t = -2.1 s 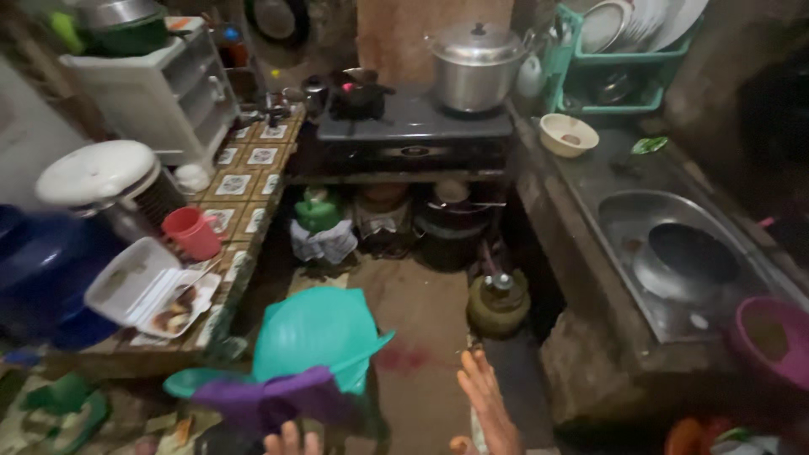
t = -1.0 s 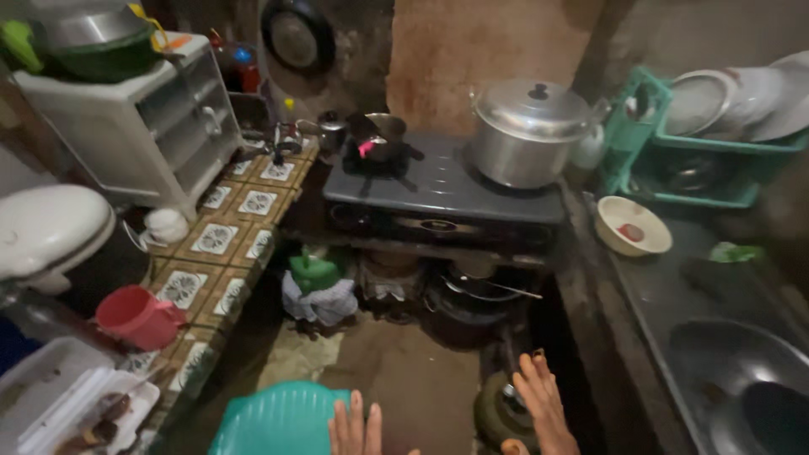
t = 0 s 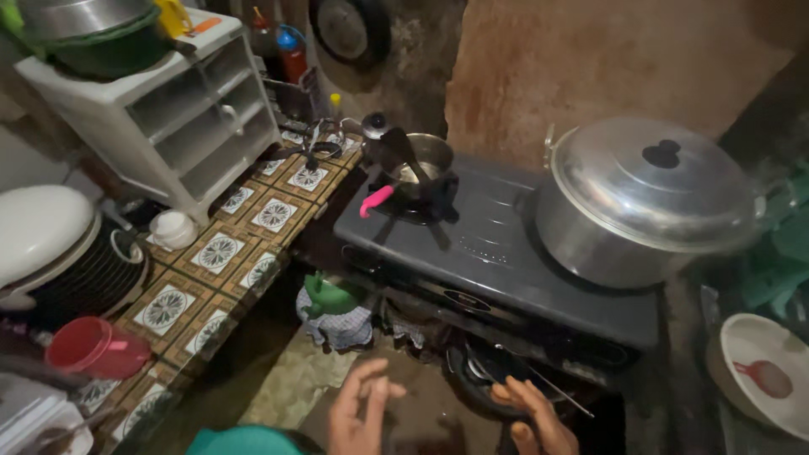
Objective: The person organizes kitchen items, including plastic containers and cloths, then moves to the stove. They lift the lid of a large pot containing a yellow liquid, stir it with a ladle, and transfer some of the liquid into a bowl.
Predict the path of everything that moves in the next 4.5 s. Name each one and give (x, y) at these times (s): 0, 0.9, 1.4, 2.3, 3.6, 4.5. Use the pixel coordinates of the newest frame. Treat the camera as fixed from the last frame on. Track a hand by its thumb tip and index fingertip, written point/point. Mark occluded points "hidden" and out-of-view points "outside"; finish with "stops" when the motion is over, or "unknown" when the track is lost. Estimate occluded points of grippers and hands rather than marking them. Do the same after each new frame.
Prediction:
large aluminum pot lid with black knob: (655, 179) (655, 179) (655, 179) (655, 179) (655, 179) (572, 215)
long black ladle: (412, 167) (412, 167) (416, 162) (413, 162) (353, 186) (353, 186)
left hand: (378, 382)/(382, 364) (377, 200)/(389, 207) (388, 210)/(389, 209) (373, 205)/(386, 212) (527, 232)/(521, 178) (534, 233)/(521, 176)
right hand: (520, 413)/(515, 380) (464, 227)/(474, 218) (448, 231)/(454, 219) (456, 230)/(462, 221) (576, 234)/(614, 188) (578, 187)/(584, 171)

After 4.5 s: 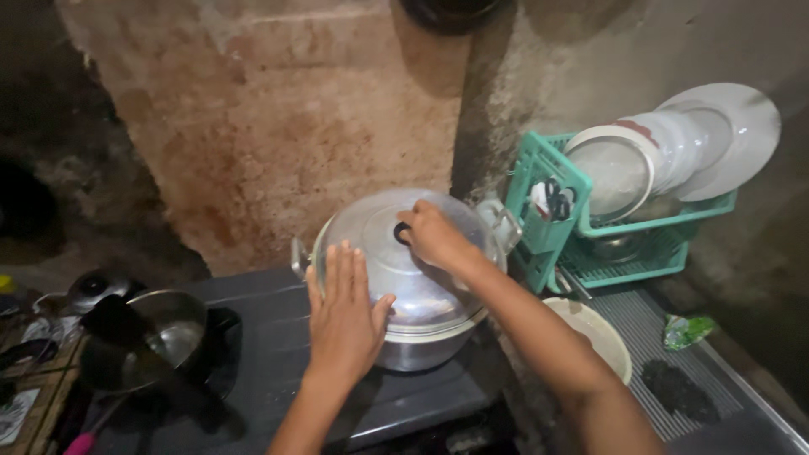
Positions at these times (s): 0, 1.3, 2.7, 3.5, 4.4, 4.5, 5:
large aluminum pot lid with black knob: (404, 255) (575, 174) (699, 125) (621, 135) (545, 125) stops
left hand: (391, 298)/(353, 253) (415, 277)/(391, 234) (564, 198)/(553, 158) (493, 184)/(481, 146) (474, 220)/(459, 172) (456, 222)/(438, 180) (372, 262)/(348, 224)
right hand: (399, 235)/(397, 219) (546, 214)/(552, 188) (659, 151)/(671, 130) (599, 143)/(601, 132) (440, 285)/(439, 242) (425, 294)/(419, 264) (381, 342)/(386, 334)

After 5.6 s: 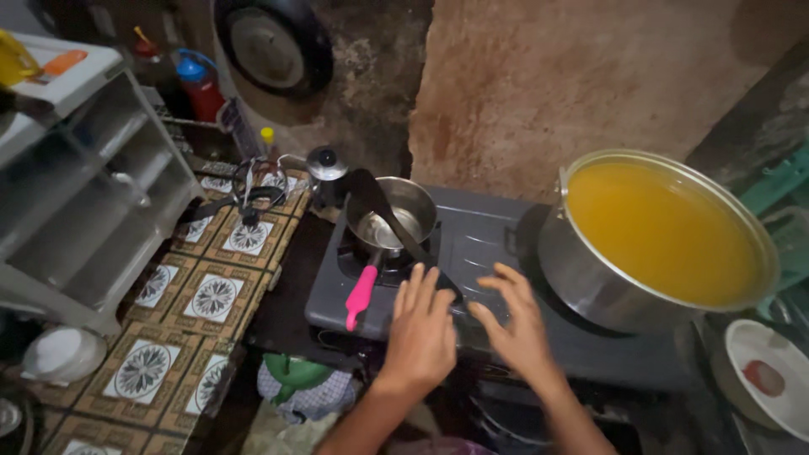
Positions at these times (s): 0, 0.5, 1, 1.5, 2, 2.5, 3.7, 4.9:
long black ladle: (402, 234) (384, 232) (584, 235) (806, 348) (780, 320) (749, 293) (804, 284) outside
left hand: (446, 322)/(448, 293) (411, 330)/(405, 303) (468, 343)/(464, 317) (545, 340)/(544, 303) (563, 326)/(560, 292) (561, 324)/(558, 297) (551, 328)/(546, 304) (585, 330)/(583, 294)
right hand: (475, 308)/(486, 283) (407, 283)/(412, 265) (652, 326)/(674, 314) outside (704, 338)/(721, 326) (682, 308)/(695, 291) (732, 294)/(739, 285) (705, 278)/(722, 268)

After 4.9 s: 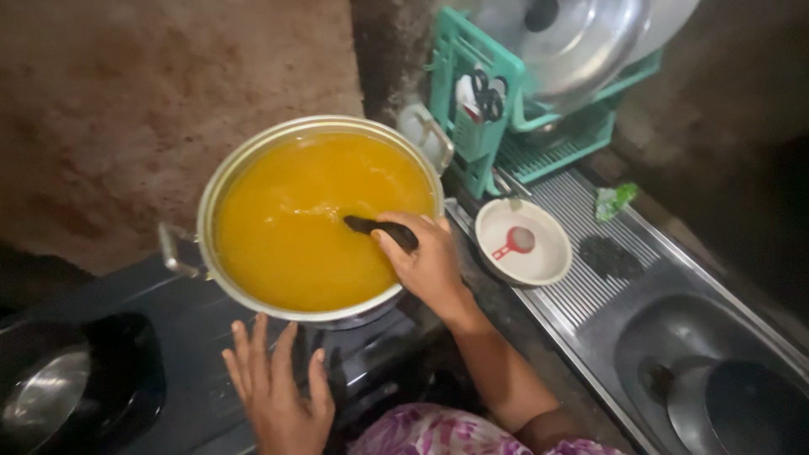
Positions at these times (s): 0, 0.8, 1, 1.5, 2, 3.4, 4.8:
long black ladle: (377, 229) (379, 277) (360, 302) (361, 310) (365, 310) (335, 309) (348, 320)
cream plastic bowl: (523, 243) (523, 243) (523, 243) (523, 243) (514, 253) (513, 265) (550, 278)
left hand: (317, 356)/(290, 328) (342, 362)/(318, 332) (367, 352)/(333, 307) (363, 329)/(351, 287) (378, 323)/(369, 281) (344, 316)/(327, 278) (349, 351)/(334, 329)
right hand: (378, 237)/(383, 221) (362, 289)/(368, 269) (346, 322)/(349, 292) (437, 279)/(435, 252) (496, 286)/(504, 280) (515, 299)/(520, 293) (344, 335)/(332, 316)

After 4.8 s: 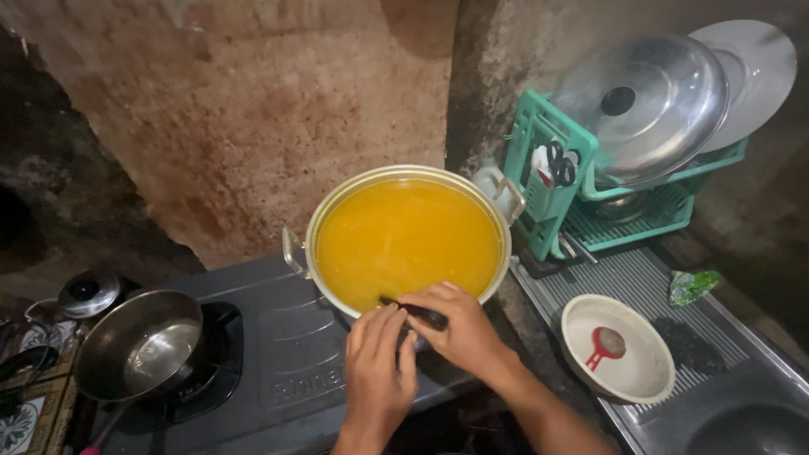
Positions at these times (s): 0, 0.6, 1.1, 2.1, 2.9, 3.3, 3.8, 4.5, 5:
long black ladle: (415, 312) (473, 293) (473, 293) hidden hidden hidden hidden hidden hidden
cream plastic bowl: (617, 349) (617, 349) (668, 349) (673, 371) (652, 409) stops
small red strainer: (607, 344) (607, 344) (607, 344) (677, 371) (692, 354) stops
left hand: (409, 336)/(401, 310) (594, 442)/(618, 431) (627, 387)/(643, 357) (654, 388)/(651, 368) (628, 377)/(634, 357) (651, 390)/(648, 362) (654, 389)/(648, 361) (632, 376)/(643, 358) (642, 369)/(647, 356)
right hand: (408, 320)/(403, 298) (523, 343)/(532, 291) (640, 391)/(655, 380) (642, 394)/(660, 377) (661, 393)/(668, 385) (654, 393)/(683, 375) (655, 395)/(681, 372) (653, 386)/(678, 375) (653, 384)/(666, 386)

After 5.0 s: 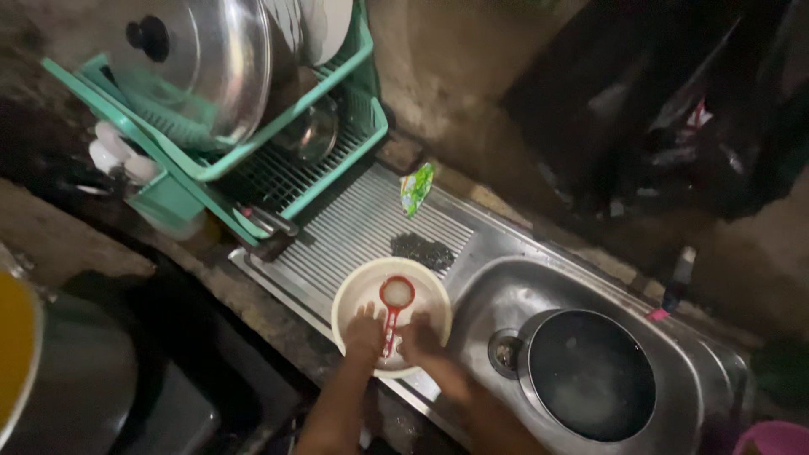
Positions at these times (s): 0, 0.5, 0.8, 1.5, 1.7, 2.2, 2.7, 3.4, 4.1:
small red strainer: (396, 298) (396, 298) (396, 298) (396, 298) (396, 298) (396, 298) (396, 298) (396, 298) (353, 321)
dark steel wool scourer: (422, 250) (406, 293) (409, 297) (524, 166) (536, 167) (541, 157) (522, 162) (393, 176) (393, 176)
left hand: (383, 322)/(383, 306) (395, 348)/(392, 344) (417, 318)/(409, 309) (512, 206)/(500, 171) (530, 212)/(521, 172) (518, 216)/(510, 178) (500, 230)/(497, 199) (363, 357)/(358, 350) (364, 354)/(362, 340)
right hand: (396, 328)/(407, 320) (412, 300)/(418, 287) (415, 298)/(423, 295) (516, 191)/(534, 180) (535, 188)/(552, 179) (533, 186)/(548, 178) (509, 215)/(520, 199) (389, 347)/(390, 350) (366, 337)/(364, 336)

